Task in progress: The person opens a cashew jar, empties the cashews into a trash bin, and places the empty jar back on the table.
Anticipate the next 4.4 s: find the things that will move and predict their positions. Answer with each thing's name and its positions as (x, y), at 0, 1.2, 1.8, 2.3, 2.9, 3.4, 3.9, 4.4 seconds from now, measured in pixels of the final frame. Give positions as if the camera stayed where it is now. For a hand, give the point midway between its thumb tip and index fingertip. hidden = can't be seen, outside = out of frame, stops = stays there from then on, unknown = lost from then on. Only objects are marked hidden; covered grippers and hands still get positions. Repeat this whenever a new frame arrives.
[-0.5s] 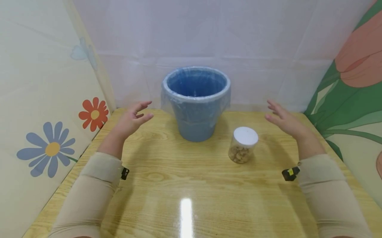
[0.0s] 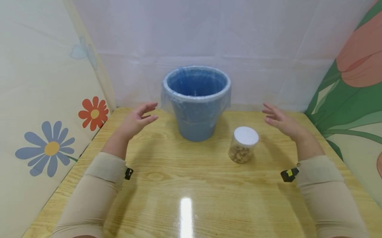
left hand: (151, 110) (160, 116) (170, 124) (179, 129) (192, 134) (200, 138) (204, 141) (205, 141)
right hand: (257, 111) (248, 125) (246, 131) (244, 134) (243, 136) (240, 140) stops

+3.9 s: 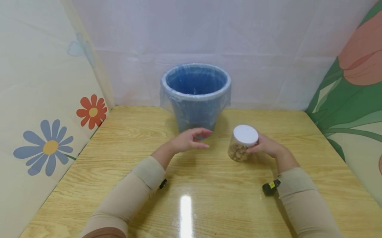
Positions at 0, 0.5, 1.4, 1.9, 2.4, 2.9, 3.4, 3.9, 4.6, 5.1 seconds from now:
clear plastic jar of cashews: (241, 147) (240, 147) (237, 143) (235, 141) (231, 141) (226, 141) (222, 142) (220, 141) (219, 138) (218, 138)
white round jar lid: (246, 134) (244, 134) (243, 128) (239, 126) (234, 126) (229, 127) (224, 128) (221, 126) (219, 123) (218, 122)
left hand: (203, 140) (204, 140) (207, 140) (209, 137) (212, 133) (213, 128) (213, 126) (213, 125) (212, 122) (210, 121)
right hand: (239, 140) (237, 139) (236, 134) (233, 132) (228, 133) (223, 133) (219, 135) (216, 132) (213, 133) (212, 132)

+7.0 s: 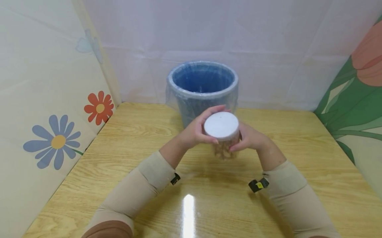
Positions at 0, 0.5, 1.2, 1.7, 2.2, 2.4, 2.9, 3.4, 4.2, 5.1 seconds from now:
clear plastic jar of cashews: (224, 142) (226, 141) (226, 140) (225, 136) (226, 137) (226, 139) (226, 141) (225, 138) (225, 134) (225, 143)
white round jar lid: (221, 126) (223, 125) (224, 125) (224, 121) (225, 121) (224, 122) (223, 124) (223, 121) (223, 118) (222, 127)

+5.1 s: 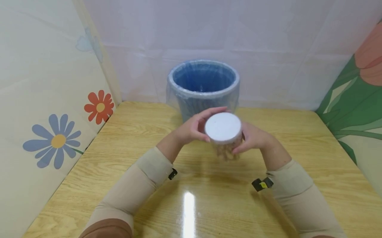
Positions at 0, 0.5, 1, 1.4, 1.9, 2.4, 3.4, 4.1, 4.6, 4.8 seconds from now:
clear plastic jar of cashews: (226, 143) (227, 141) (226, 134) (226, 131) (226, 135) (225, 141) (223, 131) (225, 132) (224, 138) (223, 139)
white round jar lid: (223, 127) (224, 124) (223, 118) (223, 114) (225, 118) (223, 123) (221, 114) (223, 116) (221, 120) (220, 122)
left hand: (212, 123) (215, 122) (214, 117) (215, 116) (210, 115) (211, 120) (213, 114) (209, 113) (210, 117) (210, 119)
right hand: (219, 136) (219, 135) (218, 128) (217, 125) (220, 128) (218, 133) (214, 125) (217, 126) (216, 131) (215, 132)

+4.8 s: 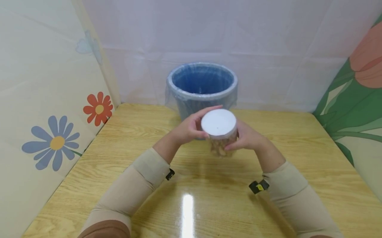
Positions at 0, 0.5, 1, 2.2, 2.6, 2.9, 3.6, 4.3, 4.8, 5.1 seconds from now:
clear plastic jar of cashews: (221, 140) (222, 135) (220, 131) (220, 140) (219, 133) (218, 133) (221, 133) (221, 143) (220, 136) (220, 135)
white round jar lid: (218, 123) (219, 118) (218, 115) (217, 122) (216, 117) (216, 116) (220, 116) (218, 125) (217, 118) (216, 117)
left hand: (209, 120) (210, 117) (208, 114) (209, 119) (208, 116) (208, 115) (203, 113) (208, 120) (208, 117) (207, 116)
right hand: (214, 133) (213, 129) (212, 126) (212, 134) (211, 128) (211, 127) (214, 127) (214, 135) (212, 131) (212, 129)

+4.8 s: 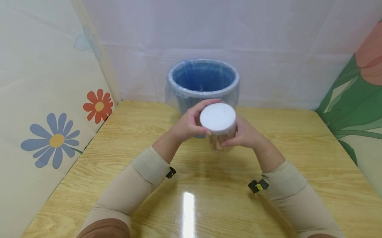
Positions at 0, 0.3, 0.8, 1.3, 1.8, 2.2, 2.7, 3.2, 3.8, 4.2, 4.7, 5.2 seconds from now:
clear plastic jar of cashews: (221, 135) (221, 133) (220, 130) (220, 129) (226, 127) (231, 123) (237, 121) stops
white round jar lid: (218, 117) (217, 116) (217, 112) (214, 110) (206, 111) (200, 115) (199, 121) (202, 130) (205, 139) (204, 142) (204, 147) (202, 152)
left hand: (209, 116) (208, 114) (208, 111) (205, 108) (197, 109) (192, 113) (191, 119) (195, 129) (197, 138) (198, 141) (198, 146) (196, 150)
right hand: (213, 129) (212, 127) (211, 125) (211, 125) (216, 124) (222, 121) (228, 118) stops

